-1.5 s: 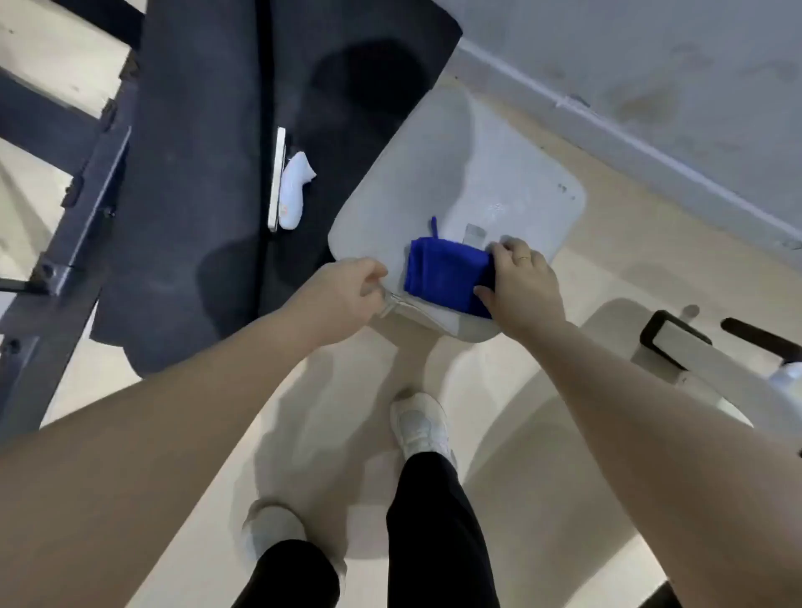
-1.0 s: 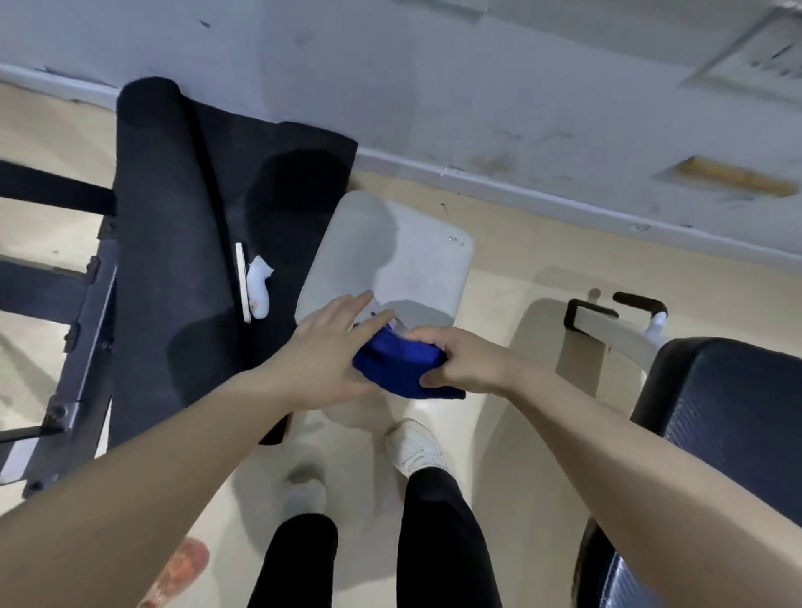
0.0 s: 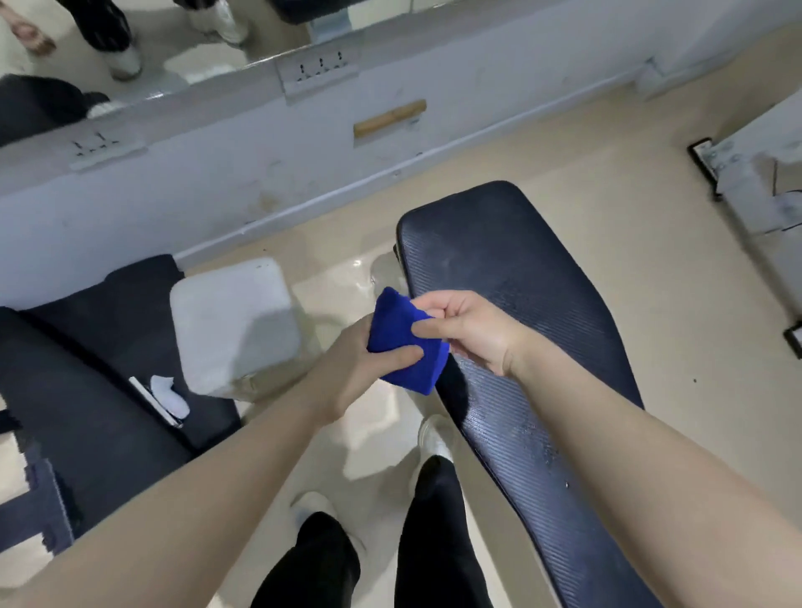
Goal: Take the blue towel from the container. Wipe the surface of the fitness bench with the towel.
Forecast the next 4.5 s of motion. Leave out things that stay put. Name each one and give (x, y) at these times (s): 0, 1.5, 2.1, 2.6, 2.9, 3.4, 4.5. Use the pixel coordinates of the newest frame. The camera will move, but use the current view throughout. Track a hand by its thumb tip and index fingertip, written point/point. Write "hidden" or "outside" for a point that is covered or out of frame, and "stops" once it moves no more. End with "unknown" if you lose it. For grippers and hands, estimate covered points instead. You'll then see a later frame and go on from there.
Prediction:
blue towel: (406, 341) (511, 219) (505, 184) (507, 200) (522, 236) (498, 236) (469, 244)
left hand: (421, 351)/(422, 316) (464, 246)/(452, 186) (459, 245)/(451, 187) (463, 242)/(454, 188) (463, 240)/(453, 188) (459, 233)/(442, 191) (430, 251)/(402, 210)
right hand: (411, 337)/(396, 322) (516, 246)/(501, 211) (510, 194)/(494, 183) (515, 211)/(496, 195) (527, 256)/(509, 230) (504, 253)/(487, 230) (473, 262)/(459, 241)

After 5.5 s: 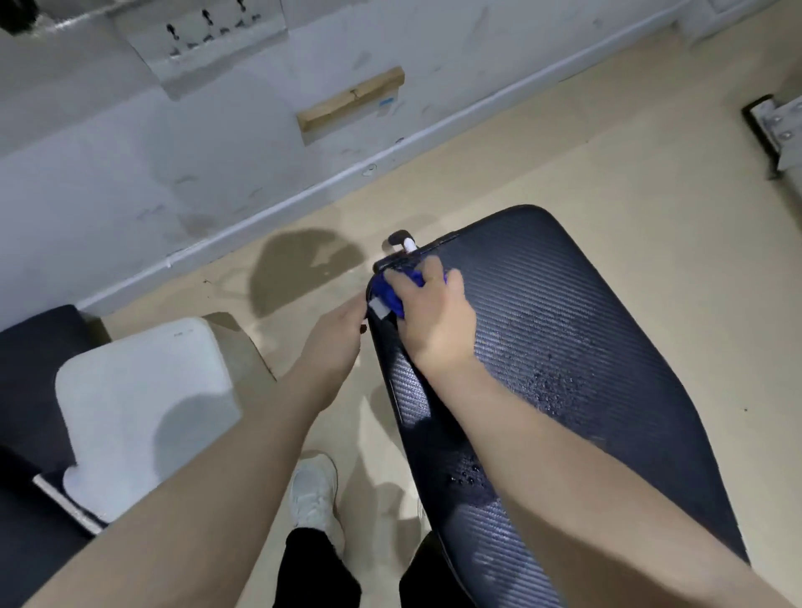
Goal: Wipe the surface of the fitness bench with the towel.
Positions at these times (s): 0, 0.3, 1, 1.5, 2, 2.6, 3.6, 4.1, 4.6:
blue towel: (399, 288) (398, 295) (447, 276) (426, 329) (423, 458) (447, 481) (459, 367) (465, 347) (494, 406)
left hand: (365, 289)/(392, 299) (349, 277)/(388, 292) (366, 328)/(394, 332) (387, 349)/(421, 339) (402, 387)/(432, 390) (403, 410)/(440, 423) (426, 464)/(391, 393) (461, 450)/(429, 363) (449, 436)/(423, 364)
right hand: (407, 300)/(391, 266) (399, 307)/(386, 271) (450, 291)/(452, 259) (431, 339)/(422, 308) (445, 517)/(411, 484) (445, 497)/(436, 470) (471, 377)/(454, 354) (479, 361)/(464, 338) (502, 421)/(488, 393)

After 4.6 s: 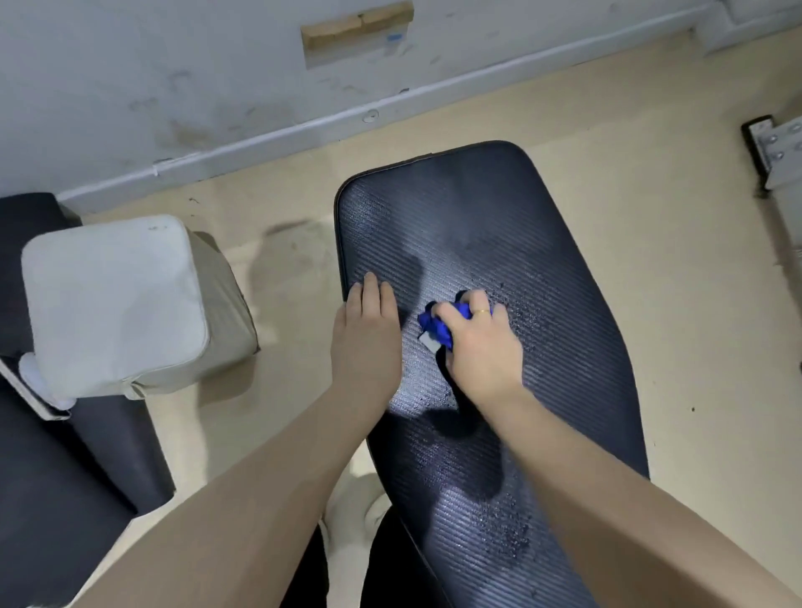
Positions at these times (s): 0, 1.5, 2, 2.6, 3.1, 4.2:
blue towel: (442, 323) (504, 321) (524, 309) (567, 316) (567, 327) (497, 314)
left hand: (396, 345)/(381, 271) (459, 339)/(362, 305) (461, 343)/(370, 303) (480, 340)/(375, 316) (479, 337)/(379, 314) (387, 325)/(331, 286)
right hand: (448, 338)/(439, 310) (506, 340)/(493, 313) (535, 332)/(521, 300) (577, 333)/(556, 304) (570, 346)/(564, 321) (495, 331)/(503, 314)

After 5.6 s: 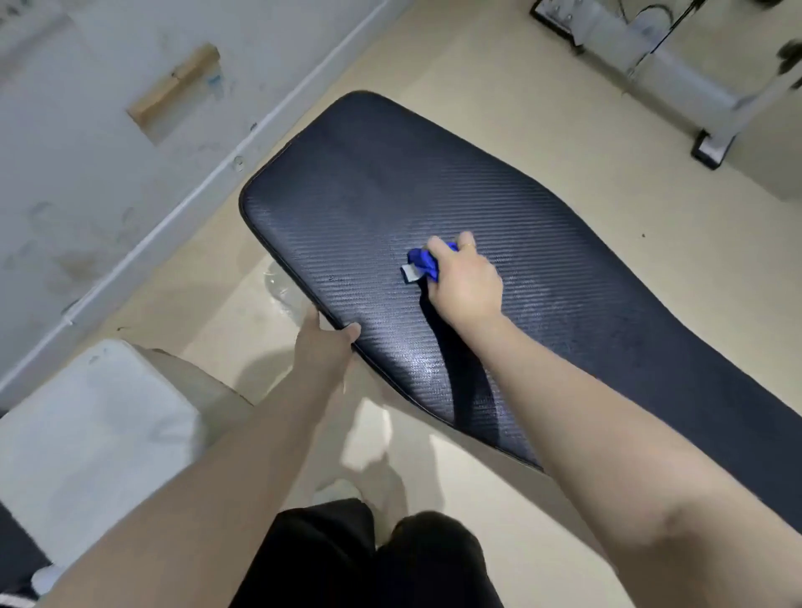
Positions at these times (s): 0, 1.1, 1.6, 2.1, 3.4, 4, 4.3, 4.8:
blue towel: (426, 262) (389, 328) (401, 318) (421, 307) (464, 307) (487, 262) (507, 288) (503, 256)
left hand: (361, 328)/(341, 301) (357, 322)/(330, 294) (356, 323)/(339, 291) (353, 319)/(323, 290) (463, 361)/(383, 329) (510, 337)/(449, 287) (512, 341)/(451, 287) (518, 323)/(452, 282)
right hand: (436, 276)/(436, 258) (406, 340)/(378, 328) (417, 330)/(385, 317) (429, 316)/(407, 310) (479, 310)/(450, 304) (499, 267)/(476, 255) (520, 294)/(497, 281) (514, 261)/(497, 244)

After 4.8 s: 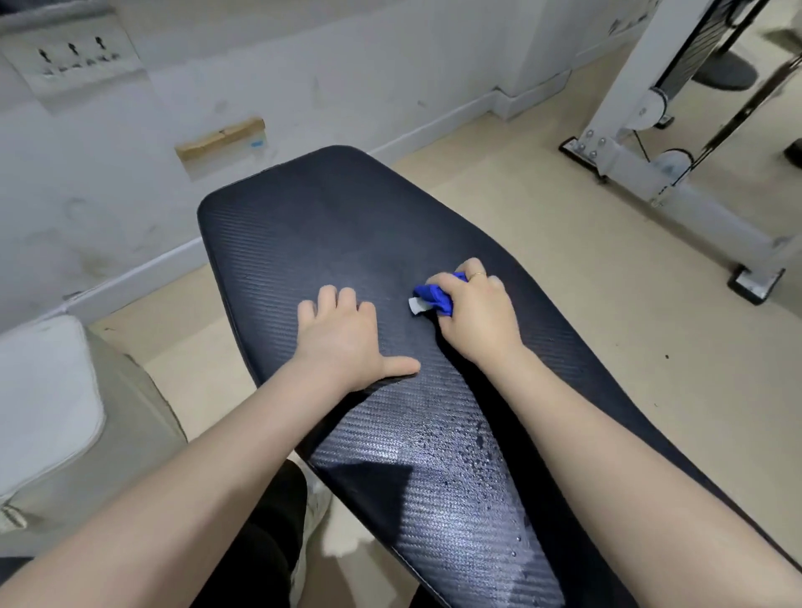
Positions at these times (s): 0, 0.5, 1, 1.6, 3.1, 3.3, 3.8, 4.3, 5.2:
blue towel: (436, 296) (469, 265) (504, 250) (462, 322) (497, 381) (542, 334) (507, 365) (365, 384) (317, 409)
left hand: (424, 360)/(370, 308) (453, 350)/(427, 278) (451, 357)/(430, 282) (451, 354)/(430, 270) (489, 446)/(464, 338) (491, 450)/(468, 344) (497, 431)/(470, 335) (387, 441)/(336, 341) (250, 416)/(299, 400)
right hand: (447, 303)/(431, 283) (474, 270)/(464, 251) (504, 257)/(497, 245) (461, 335)/(451, 314) (497, 393)/(484, 362) (542, 344)/(527, 317) (507, 372)/(493, 344) (366, 399)/(358, 370) (329, 413)/(303, 397)

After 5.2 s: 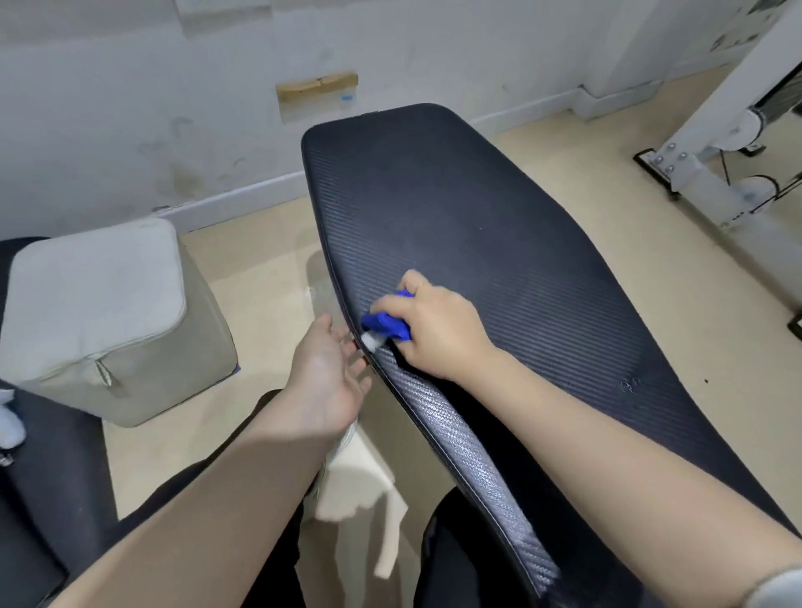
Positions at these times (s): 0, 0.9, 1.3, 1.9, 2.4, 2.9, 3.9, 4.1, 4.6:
blue towel: (387, 322) (389, 311) (446, 305) (478, 293) (518, 298) (526, 334) (527, 368) (490, 467) (530, 466)
left hand: (333, 312)/(373, 312) (350, 318)/(384, 327) (386, 354)/(398, 338) (396, 374)/(377, 351) (401, 380)/(367, 343) (400, 388)/(364, 347) (424, 412)/(405, 401) (423, 411)/(417, 406) (493, 433)/(479, 345)
right hand: (398, 328)/(376, 310) (400, 316)/(378, 298) (450, 312)/(432, 295) (488, 304)/(480, 291) (525, 309)/(523, 294) (536, 346)/(526, 328) (530, 386)/(527, 356) (485, 481)/(480, 437) (524, 476)/(523, 438)

